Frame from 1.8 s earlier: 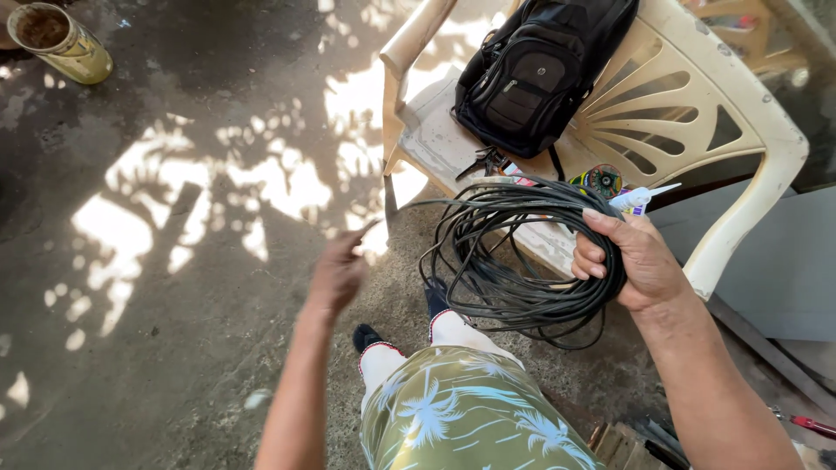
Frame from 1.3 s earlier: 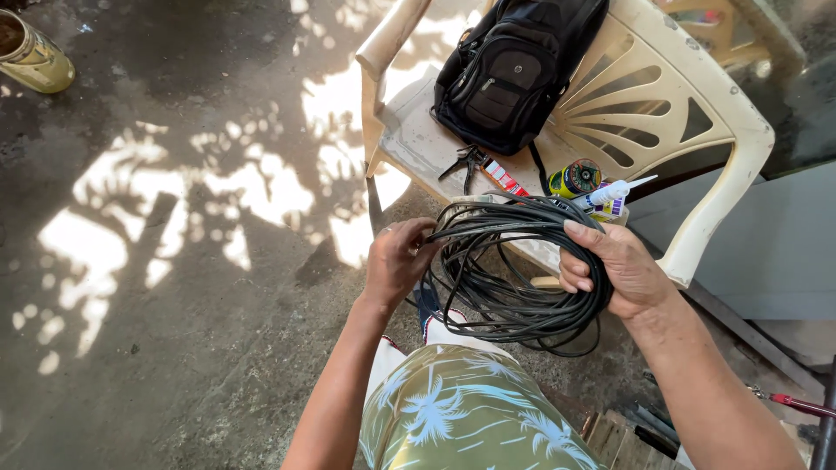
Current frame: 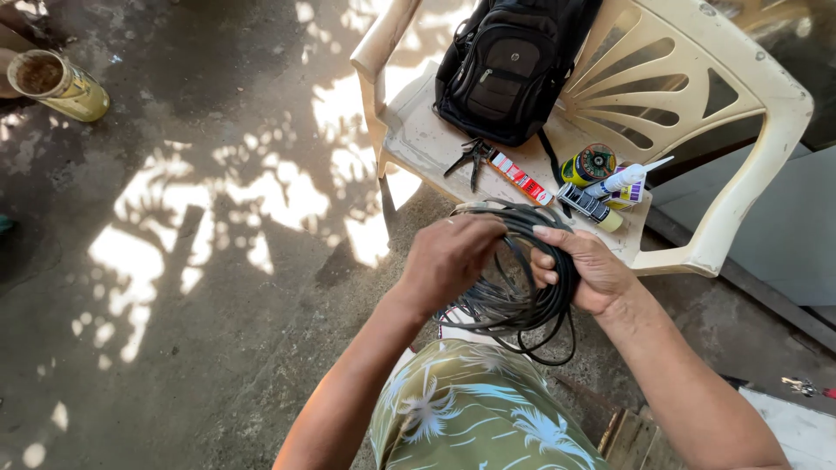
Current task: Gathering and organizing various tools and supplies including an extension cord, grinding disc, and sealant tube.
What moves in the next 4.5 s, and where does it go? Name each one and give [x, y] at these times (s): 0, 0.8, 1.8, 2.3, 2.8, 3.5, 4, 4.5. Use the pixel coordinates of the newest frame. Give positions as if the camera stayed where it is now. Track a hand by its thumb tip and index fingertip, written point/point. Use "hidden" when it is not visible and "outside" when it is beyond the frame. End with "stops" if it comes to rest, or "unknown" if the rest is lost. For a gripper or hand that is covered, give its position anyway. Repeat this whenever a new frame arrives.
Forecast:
black extension cord: [516, 281] [527, 245] [521, 275] [606, 243] [637, 207] [435, 249] [517, 236] [689, 85]
left hand: [496, 243]/[499, 226] [247, 271]/[241, 248] [237, 169]/[223, 175] [239, 286]/[232, 289] [133, 411]/[124, 416] [405, 233]/[379, 246] [258, 306]/[255, 300] [173, 452]/[176, 449]
right hand: [544, 230]/[536, 238] [579, 208]/[592, 216] [594, 268]/[592, 258] [719, 198]/[743, 213] [732, 142]/[758, 162] [454, 218]/[445, 218] [587, 208]/[599, 203] unknown

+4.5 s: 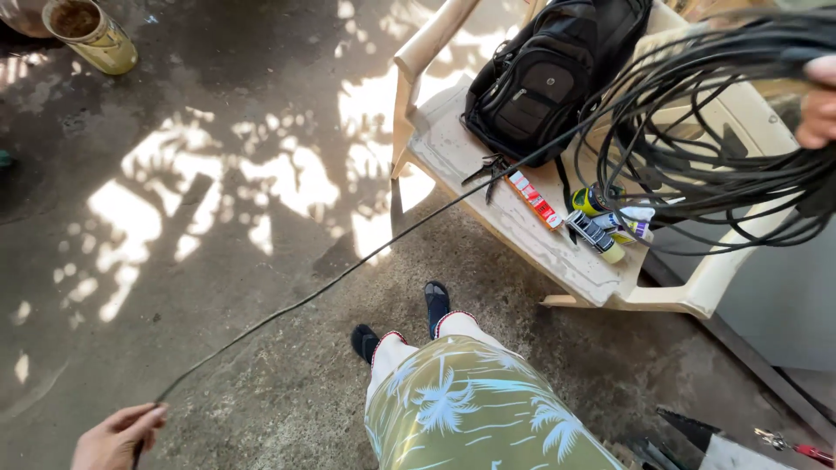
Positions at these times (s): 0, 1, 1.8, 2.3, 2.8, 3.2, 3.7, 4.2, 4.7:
black extension cord: [712, 131] [439, 268] [461, 295] [478, 273] [480, 234] [500, 235] [445, 305] [447, 325] [451, 315]
left hand: [154, 412]/[156, 410] [427, 231]/[419, 231] [455, 270]/[461, 278] [450, 221]/[444, 210] [455, 273]/[436, 271] [463, 287]/[454, 280] [457, 247]/[449, 255] [464, 321]/[464, 330] [461, 316]/[471, 321]

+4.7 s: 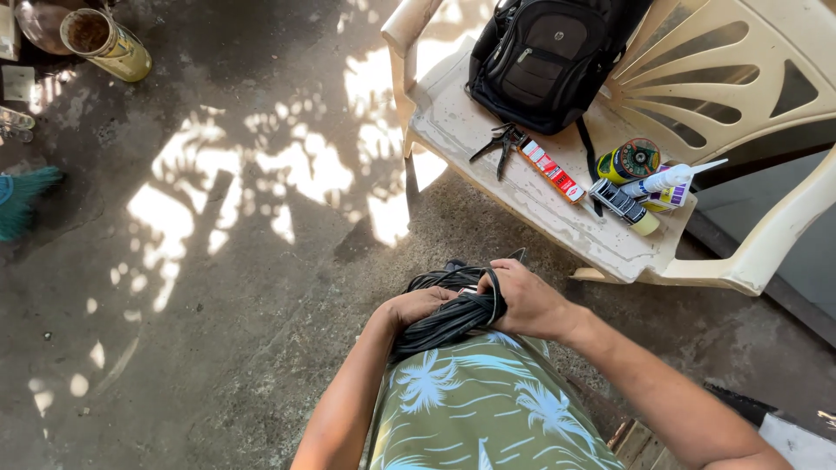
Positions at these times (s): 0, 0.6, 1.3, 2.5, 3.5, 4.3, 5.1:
black extension cord: [447, 313] [438, 305] [424, 231] [418, 252] [429, 248] [446, 267] [434, 267]
left hand: [461, 310]/[474, 315] [439, 290]/[442, 291] [447, 312]/[430, 320] [456, 277]/[444, 252] [410, 237]/[431, 218] [422, 246]/[448, 248] [429, 253]/[431, 237]
right hand: [485, 322]/[482, 296] [462, 300]/[459, 270] [444, 229]/[451, 193] [452, 227]/[442, 239] [490, 312]/[473, 291] [490, 268]/[480, 242] [486, 296]/[492, 283]

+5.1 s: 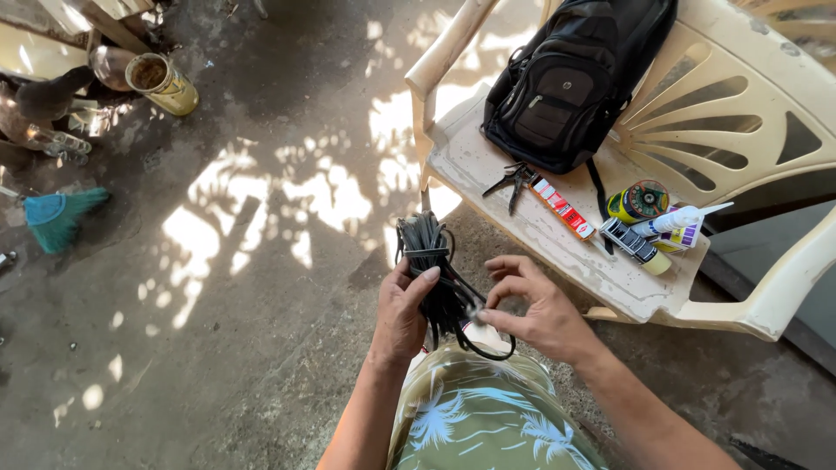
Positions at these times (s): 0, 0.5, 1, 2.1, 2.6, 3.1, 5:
black extension cord: [438, 285] [435, 286] [421, 290] [450, 252] [505, 194] [531, 169] hidden
left hand: [433, 271]/[436, 256] [440, 284]/[439, 267] [433, 291]/[413, 266] [418, 248]/[414, 252] [508, 170]/[490, 182] [568, 113]/[560, 126] [566, 264]/[564, 255]
right hand: [485, 314]/[491, 302] [481, 284]/[479, 295] [463, 258]/[457, 277] [505, 213]/[497, 224] [543, 204]/[550, 183] [516, 191]/[511, 187] [556, 428]/[541, 428]

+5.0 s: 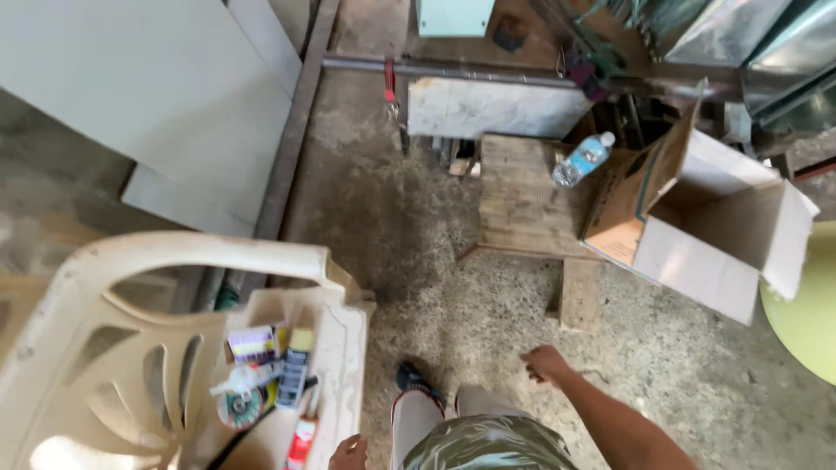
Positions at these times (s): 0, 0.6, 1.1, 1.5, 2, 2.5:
left hand: [362, 424]/[353, 424] [326, 242]/[314, 243] [268, 131]/[262, 131] outside outside outside
right hand: [516, 359]/[523, 367] [430, 199]/[436, 204] [352, 64]/[363, 72] unknown

